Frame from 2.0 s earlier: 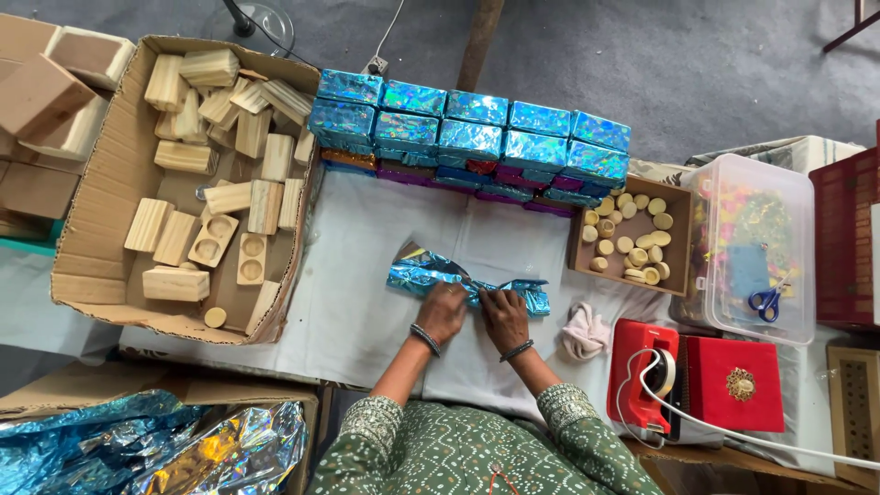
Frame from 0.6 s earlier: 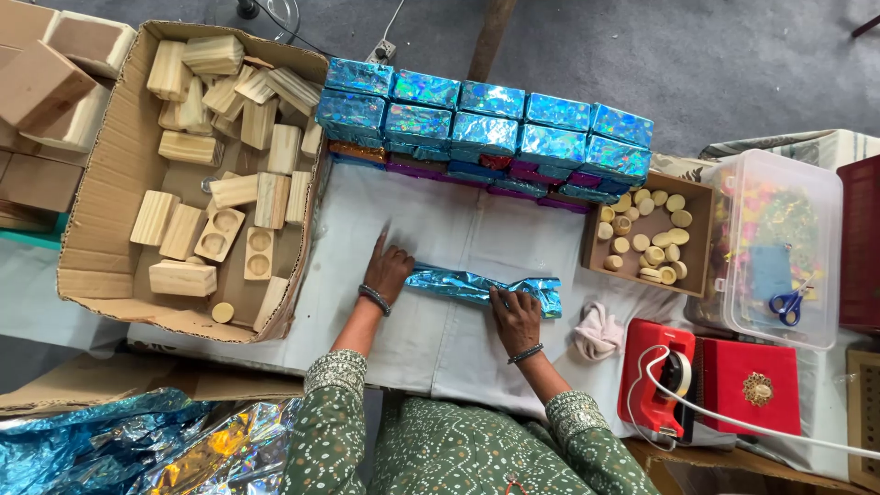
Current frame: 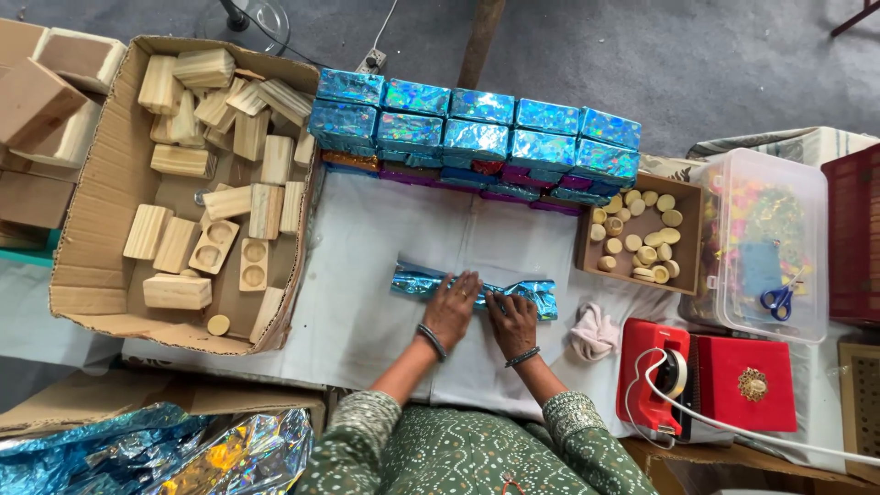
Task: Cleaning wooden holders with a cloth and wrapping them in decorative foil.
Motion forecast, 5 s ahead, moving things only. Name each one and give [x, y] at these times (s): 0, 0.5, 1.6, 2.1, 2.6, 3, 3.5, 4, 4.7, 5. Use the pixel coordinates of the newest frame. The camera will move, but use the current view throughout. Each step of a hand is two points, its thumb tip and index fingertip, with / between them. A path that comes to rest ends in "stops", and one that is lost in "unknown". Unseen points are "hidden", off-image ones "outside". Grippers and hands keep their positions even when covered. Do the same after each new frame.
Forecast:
left hand: [463, 305]/[479, 277] [466, 307]/[476, 287] [466, 306]/[476, 286] [469, 306]/[476, 286] [443, 308]/[458, 285] [402, 284]/[393, 265] [416, 304]/[414, 288] [453, 332]/[458, 312] [456, 328]/[465, 304] [423, 305]/[421, 284]
right hand: [491, 308]/[489, 291] [532, 303]/[534, 276] [536, 327]/[542, 317] [507, 328]/[508, 308] [487, 312]/[479, 292] stops

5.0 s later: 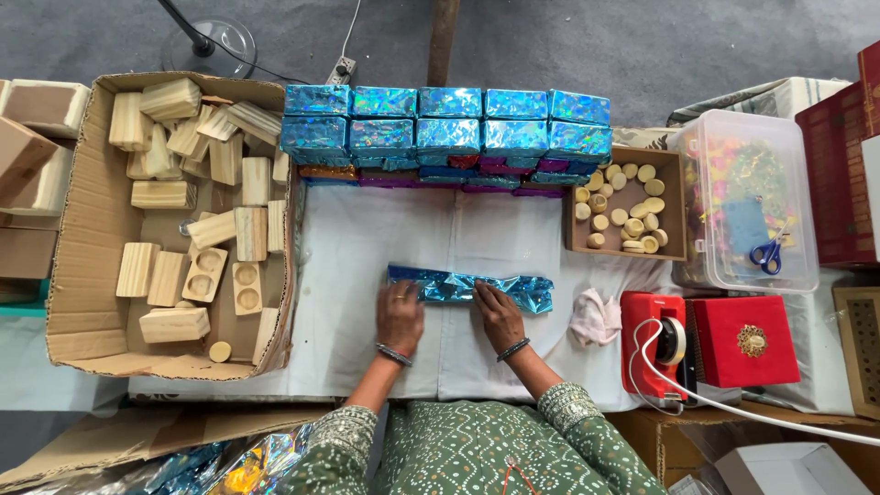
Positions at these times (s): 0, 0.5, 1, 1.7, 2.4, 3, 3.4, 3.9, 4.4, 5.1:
left hand: [422, 306]/[416, 286] [459, 296]/[465, 283] [461, 296]/[465, 285] [464, 293]/[464, 286] [458, 296]/[462, 282] [457, 295]/[458, 279] [460, 297]/[461, 279] [460, 292]/[459, 276] [459, 291]/[459, 276] [451, 292]/[452, 280]
right hand: [486, 304]/[474, 287] [485, 305]/[475, 288] [508, 316]/[507, 291] [511, 286]/[509, 260] [509, 312]/[502, 290] [678, 379]/[680, 375] [659, 371]/[655, 371] [658, 367]/[656, 367] [654, 363]/[665, 363] [479, 305]/[471, 280]

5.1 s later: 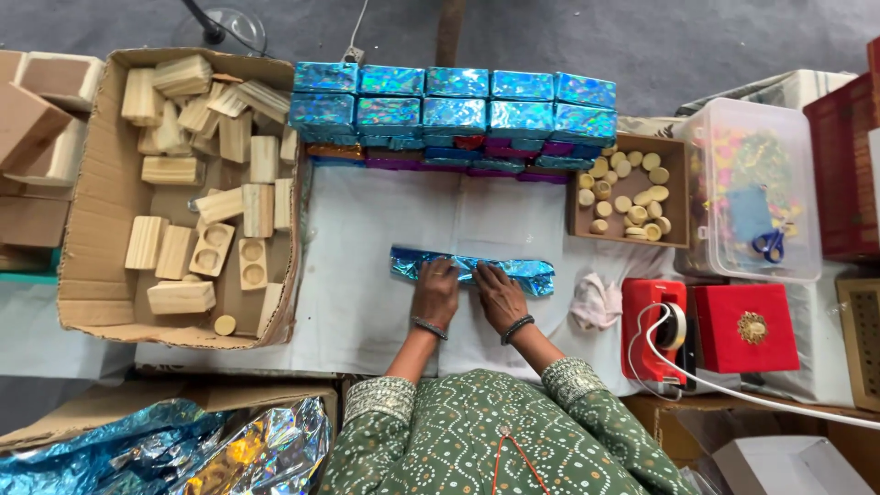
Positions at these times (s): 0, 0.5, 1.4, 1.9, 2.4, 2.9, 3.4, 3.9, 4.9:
left hand: [455, 280]/[456, 268] [463, 297]/[461, 263] [433, 293]/[425, 289] [421, 260]/[403, 265] [411, 273]/[405, 266] [426, 279]/[428, 282] [425, 259]/[415, 262] [422, 268]/[410, 258] [434, 275]/[432, 250]
right hand: [483, 293]/[475, 269] [484, 293]/[474, 270] [455, 270]/[468, 267] [456, 271]/[468, 259] [455, 273]/[454, 267] stops

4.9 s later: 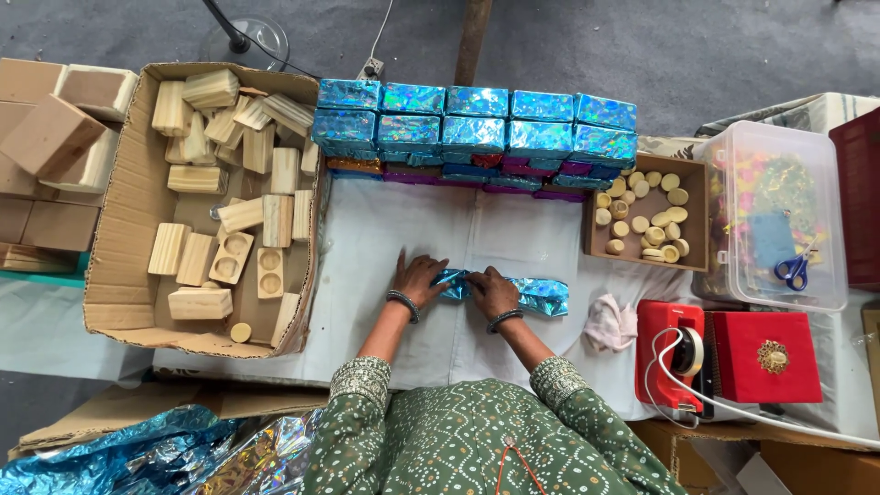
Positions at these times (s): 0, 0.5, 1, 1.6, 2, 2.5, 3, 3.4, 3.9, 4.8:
left hand: [447, 285]/[445, 260] [416, 275]/[422, 273] [442, 306]/[446, 286] [440, 285]/[434, 279] [440, 282]/[432, 279] [427, 292]/[413, 263] [431, 287]/[428, 278] [428, 290]/[409, 251] [436, 291]/[421, 277] [414, 281]/[420, 274]

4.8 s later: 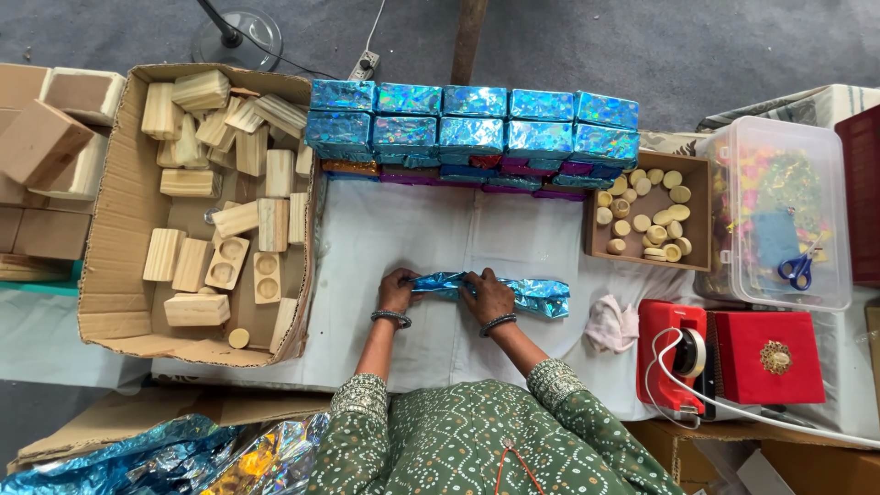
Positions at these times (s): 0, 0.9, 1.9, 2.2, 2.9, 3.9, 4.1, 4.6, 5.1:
wooden holder in blue foil: [487, 290] [500, 291] [512, 294] stops
left hand: [413, 283]/[419, 275] [452, 283]/[449, 280] [463, 307]/[448, 265] [483, 303]/[470, 261] [489, 306]/[475, 263] [495, 307]/[493, 269] [498, 308]/[494, 269] [498, 301]/[493, 267] [497, 302]/[504, 274]
right hand: [460, 288]/[467, 279] [466, 293]/[476, 267] [476, 289]/[481, 276] [477, 290]/[482, 277] [504, 285]/[507, 279] [527, 298]/[524, 278] [527, 297]/[522, 282] [524, 303]/[522, 296] [520, 302]/[519, 293]

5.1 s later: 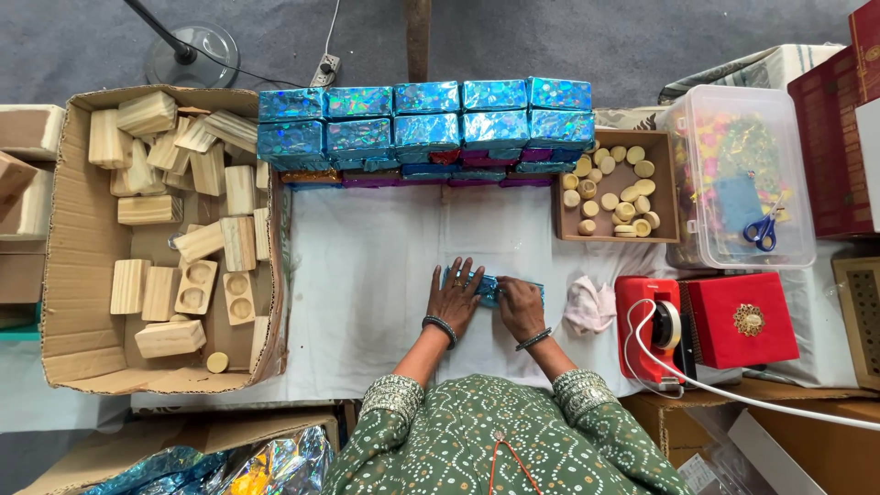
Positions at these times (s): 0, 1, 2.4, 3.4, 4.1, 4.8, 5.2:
wooden holder in blue foil: [491, 290] [491, 290] [482, 286] [481, 286] stops
left hand: [479, 296]/[482, 267] [486, 316]/[484, 275] stops
right hand: [500, 294]/[498, 285] [524, 282]/[525, 272] [503, 299]/[507, 293] [510, 290]/[512, 283] [515, 292]/[507, 290] [498, 285]/[501, 273] [505, 281]/[502, 274]

